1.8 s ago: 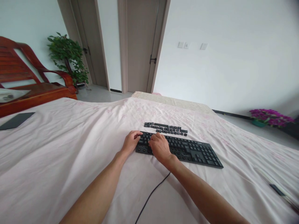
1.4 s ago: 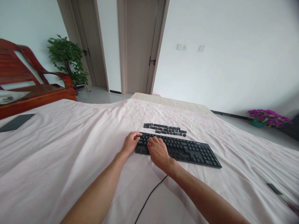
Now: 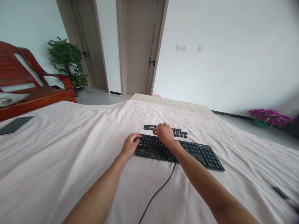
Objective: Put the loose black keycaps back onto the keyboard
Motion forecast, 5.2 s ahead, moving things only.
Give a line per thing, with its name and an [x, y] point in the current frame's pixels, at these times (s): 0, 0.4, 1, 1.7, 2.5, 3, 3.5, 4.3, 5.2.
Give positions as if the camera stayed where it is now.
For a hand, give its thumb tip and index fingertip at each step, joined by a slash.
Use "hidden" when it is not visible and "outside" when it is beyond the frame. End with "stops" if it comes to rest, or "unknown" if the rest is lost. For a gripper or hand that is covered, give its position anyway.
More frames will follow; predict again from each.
black keycap: [155, 133] [154, 145] [153, 147] hidden hidden hidden hidden hidden hidden
black keycap: [160, 134] [160, 134] [160, 134] [160, 134] [160, 134] [159, 133] [153, 132] [156, 140] [159, 140]
right hand: [156, 133]/[155, 133] [155, 146]/[154, 144] [153, 147]/[153, 148] [155, 150]/[152, 148] [162, 132]/[161, 133] [161, 133]/[160, 133] [154, 134]/[154, 132] [157, 143]/[153, 137] [159, 143]/[154, 138]

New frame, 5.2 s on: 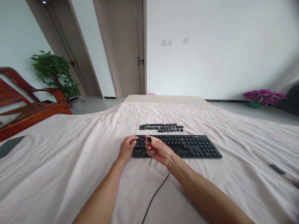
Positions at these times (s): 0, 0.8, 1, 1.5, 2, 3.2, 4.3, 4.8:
black keycap: [149, 139] [146, 142] [151, 138] [152, 145] [151, 146] hidden hidden hidden
right hand: [151, 141]/[147, 137] [148, 143]/[145, 141] [151, 141]/[150, 138] [154, 146]/[152, 145] [154, 146]/[151, 146] [157, 149]/[152, 149] [157, 131]/[157, 132] [157, 133]/[156, 133]

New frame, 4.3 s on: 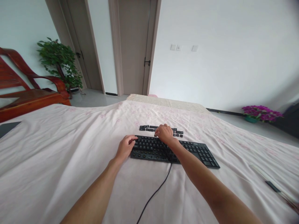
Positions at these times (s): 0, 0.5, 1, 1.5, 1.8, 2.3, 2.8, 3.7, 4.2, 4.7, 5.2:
black keycap: [156, 134] [156, 134] [148, 137] [149, 142] [150, 143] [163, 143] [156, 149] [155, 147] hidden hidden hidden
left hand: [134, 142]/[138, 139] [134, 141]/[137, 139] [142, 140]/[143, 133] [147, 143]/[149, 140] [148, 144]/[150, 140] [133, 137]/[135, 133] [133, 140]/[136, 136] stops
right hand: [158, 134]/[157, 135] [157, 136]/[156, 135] [149, 137]/[149, 140] [151, 144]/[148, 144] [151, 146]/[148, 144] [164, 145]/[163, 142] [157, 149]/[156, 149] [158, 151]/[157, 153] [161, 151]/[156, 152] [164, 132]/[162, 134] [162, 135]/[161, 135]

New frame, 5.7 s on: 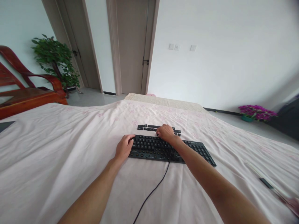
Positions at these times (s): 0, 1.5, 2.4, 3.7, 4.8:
black keycap: [157, 134] [150, 145] [156, 147] stops
left hand: [131, 140]/[135, 136] [145, 145]/[147, 141] [133, 141]/[137, 137] stops
right hand: [160, 135]/[157, 134] [150, 145]/[148, 144] [159, 148]/[156, 147] stops

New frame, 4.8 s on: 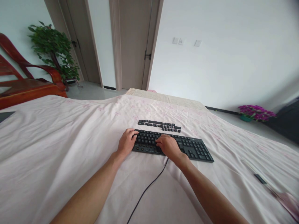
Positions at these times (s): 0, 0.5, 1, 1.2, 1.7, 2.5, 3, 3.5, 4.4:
black keycap: [163, 129] [163, 129] [163, 129] [163, 129] [163, 129] [161, 130] [161, 130] [162, 143] [161, 144]
right hand: [158, 143]/[156, 144] [158, 144]/[158, 146] [163, 149]/[155, 145] [165, 140]/[158, 137] [165, 128]/[164, 129] [162, 131]/[162, 131] [163, 131]/[160, 130] [163, 143]/[161, 142] [162, 143]/[160, 145]

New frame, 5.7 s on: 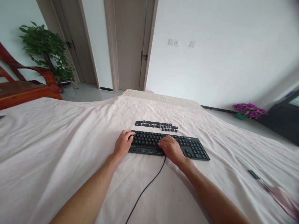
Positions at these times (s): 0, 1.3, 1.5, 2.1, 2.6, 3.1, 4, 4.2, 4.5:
black keycap: [163, 129] [163, 129] [163, 129] [163, 129] [163, 129] [160, 131] [166, 140] [164, 140] [163, 144]
right hand: [160, 144]/[158, 147] [160, 144]/[156, 146] [163, 147]/[156, 146] [166, 127]/[165, 129] [163, 129]/[163, 130] [161, 131]/[161, 131] [164, 139]/[162, 139] [163, 140]/[162, 139] [164, 144]/[163, 144]

